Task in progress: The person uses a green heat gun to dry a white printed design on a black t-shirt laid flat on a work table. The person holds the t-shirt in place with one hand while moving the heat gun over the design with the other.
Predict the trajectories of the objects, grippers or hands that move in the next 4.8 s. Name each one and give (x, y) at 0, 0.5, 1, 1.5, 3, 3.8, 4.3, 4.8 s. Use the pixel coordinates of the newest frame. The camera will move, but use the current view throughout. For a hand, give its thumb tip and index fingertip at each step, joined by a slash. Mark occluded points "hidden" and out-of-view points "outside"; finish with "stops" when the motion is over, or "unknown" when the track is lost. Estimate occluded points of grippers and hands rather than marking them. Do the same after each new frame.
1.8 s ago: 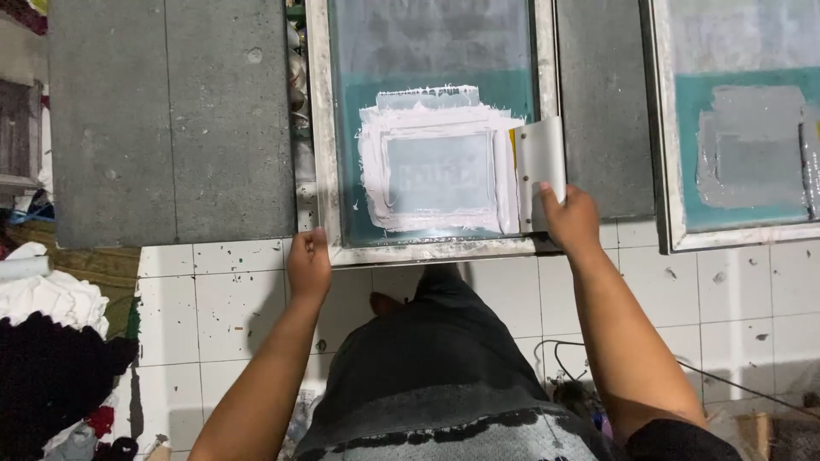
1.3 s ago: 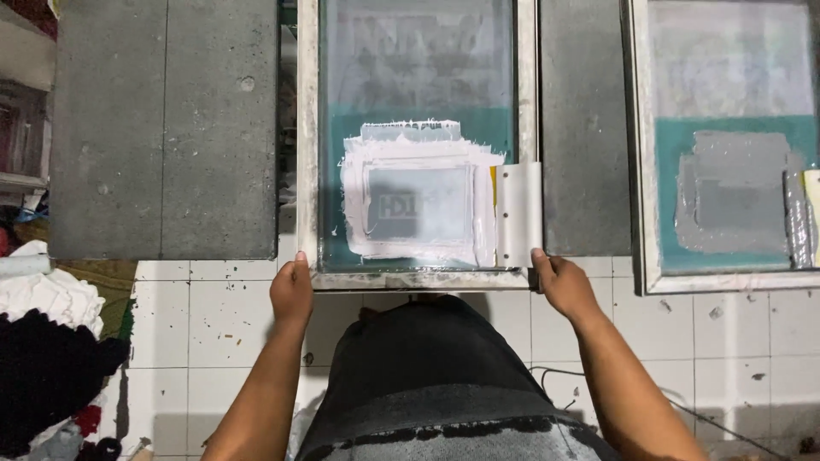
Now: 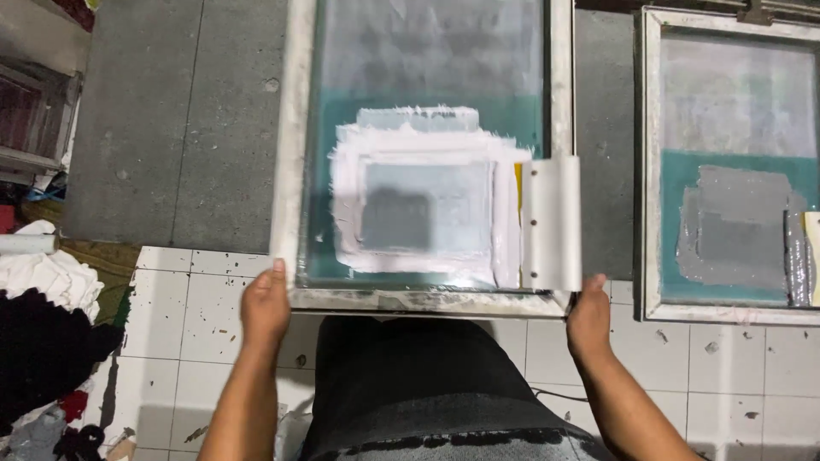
screen printing frame with white ink: (429, 115) (337, 106) (348, 109) (354, 101) (345, 125) stops
metal squeegee with white ink: (550, 224) (457, 178) (445, 180) (436, 178) (447, 200) stops
left hand: (279, 265)/(293, 284) (256, 217)/(253, 248) (266, 209)/(269, 236) (275, 203)/(279, 221) (335, 284)/(332, 285) (440, 247)/(444, 252) (457, 238)/(463, 242) (460, 240)/(462, 246)
right hand: (601, 276)/(563, 294) (483, 211)/(478, 235) (468, 208)/(466, 231) (459, 206)/(446, 228) (603, 263)/(596, 262) (617, 261)/(612, 269) (599, 259)/(596, 256) (600, 251)/(595, 246)

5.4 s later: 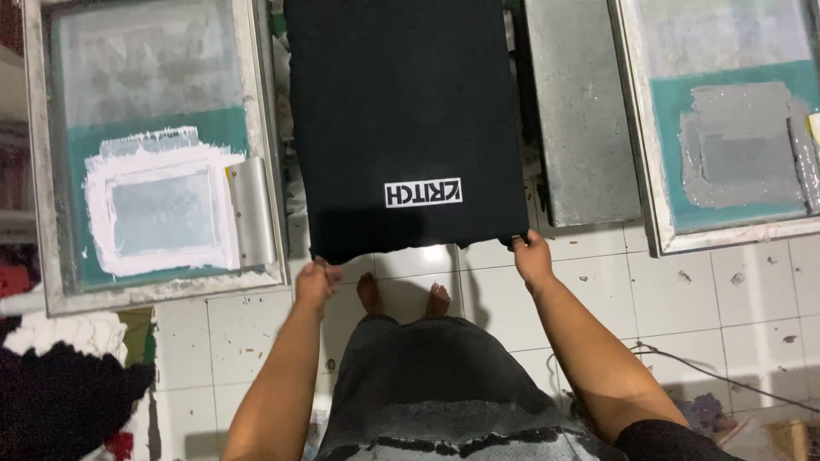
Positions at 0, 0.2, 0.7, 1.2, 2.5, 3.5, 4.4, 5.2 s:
green heat gun: hidden hidden outside outside (677, 342) (501, 224) (525, 212) (458, 221)
left hand: (320, 259)/(333, 265) (345, 284)/(343, 289) (448, 281)/(439, 279) (674, 371)/(701, 349) (563, 302)/(575, 294) (365, 263)/(370, 234) (386, 256)/(365, 225) (370, 269)/(365, 236)
right hand: (515, 235)/(509, 232) (521, 246)/(521, 245) (536, 333)/(536, 332) outside (680, 375)/(697, 365) (477, 267)/(478, 294) (559, 242)/(555, 248) (452, 265)/(454, 259)

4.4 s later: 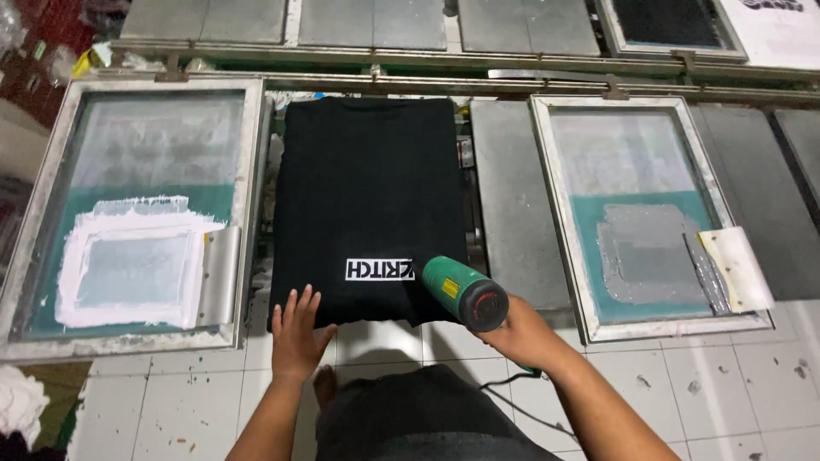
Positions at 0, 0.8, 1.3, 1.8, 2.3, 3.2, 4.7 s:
green heat gun: (461, 292) (403, 296) (424, 293) (440, 282) (442, 273) (454, 253) (440, 282)
left hand: (334, 325)/(318, 294) (317, 337)/(316, 303) (324, 327)/(316, 297) stops
right hand: (471, 310)/(470, 317) (380, 326)/(384, 322) (408, 328)/(407, 304) (415, 309)/(424, 304) (418, 293)/(424, 309) (448, 256)/(441, 288) (415, 294)/(420, 282)

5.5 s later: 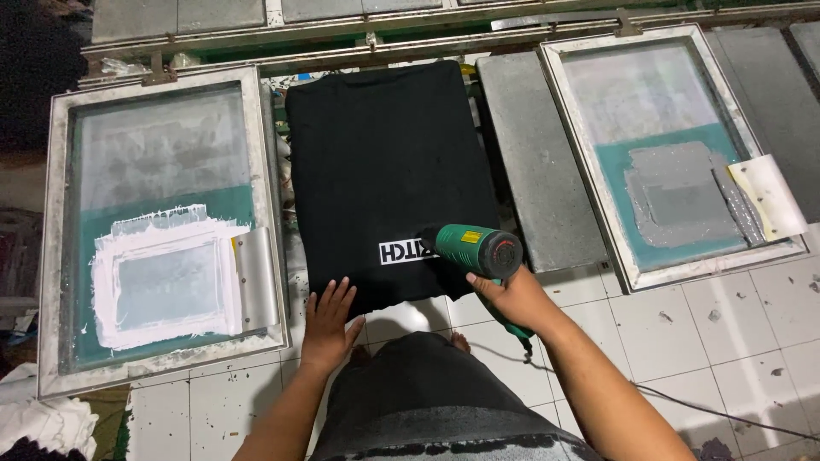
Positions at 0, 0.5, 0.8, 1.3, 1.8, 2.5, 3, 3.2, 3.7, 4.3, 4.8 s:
green heat gun: (475, 252) (473, 255) (472, 254) (470, 252) (469, 250) (510, 235) (501, 224) (498, 226) (484, 230) (474, 229) (476, 229)
right hand: (465, 271)/(468, 254) (464, 274)/(465, 258) (463, 275)/(464, 258) (460, 270)/(461, 258) (464, 275)/(463, 259) (501, 255)/(501, 239) (490, 253)/(493, 240) (485, 249)/(491, 237) (479, 249)/(484, 243) (466, 246)/(473, 248) (469, 242)/(480, 250)

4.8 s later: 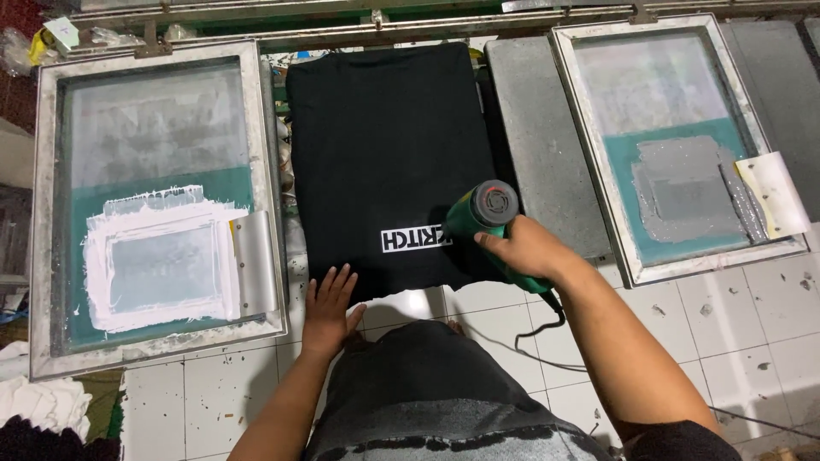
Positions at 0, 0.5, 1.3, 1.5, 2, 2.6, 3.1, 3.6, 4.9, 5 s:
green heat gun: (483, 216) (484, 215) (483, 224) (477, 223) (455, 229) (437, 225) (419, 220) (419, 217) (457, 229) (453, 229)
left hand: (364, 304)/(356, 275) (363, 304)/(356, 275) (363, 303)/(356, 274) (363, 303)/(355, 274) (363, 303)/(355, 274) (363, 305)/(356, 274) (362, 305)/(356, 275) (354, 314)/(351, 283) (464, 276)/(467, 261) (463, 276)/(463, 258)
right hand: (475, 230)/(485, 238) (477, 227)/(484, 231) (480, 243)/(487, 264) (473, 243)/(484, 262) (451, 248)/(459, 262) (433, 246)/(441, 260) (415, 241)/(423, 255) (415, 241)/(426, 255) (444, 245)/(454, 262) (441, 248)/(451, 264)

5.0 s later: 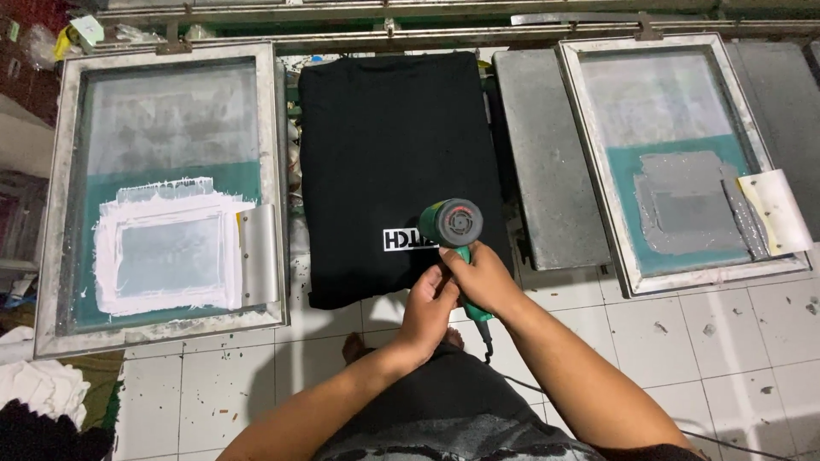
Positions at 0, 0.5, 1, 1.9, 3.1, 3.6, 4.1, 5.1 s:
green heat gun: (454, 229) (445, 230) (470, 231) (490, 229) (455, 238) (472, 228) (454, 238) (534, 312)
left hand: (461, 276)/(462, 259) (455, 286)/(449, 263) (349, 328)/(344, 327) (326, 365)/(322, 372) (323, 373)/(321, 375) (322, 374)/(320, 371) (326, 368)/(320, 376) (332, 358)/(326, 355)
right hand: (440, 247)/(450, 264) (430, 249)/(443, 265) (460, 249)/(467, 270) (485, 269)/(479, 256) (452, 264)/(463, 273) (467, 249)/(479, 264) (453, 258)/(461, 274) (524, 274)/(528, 289)

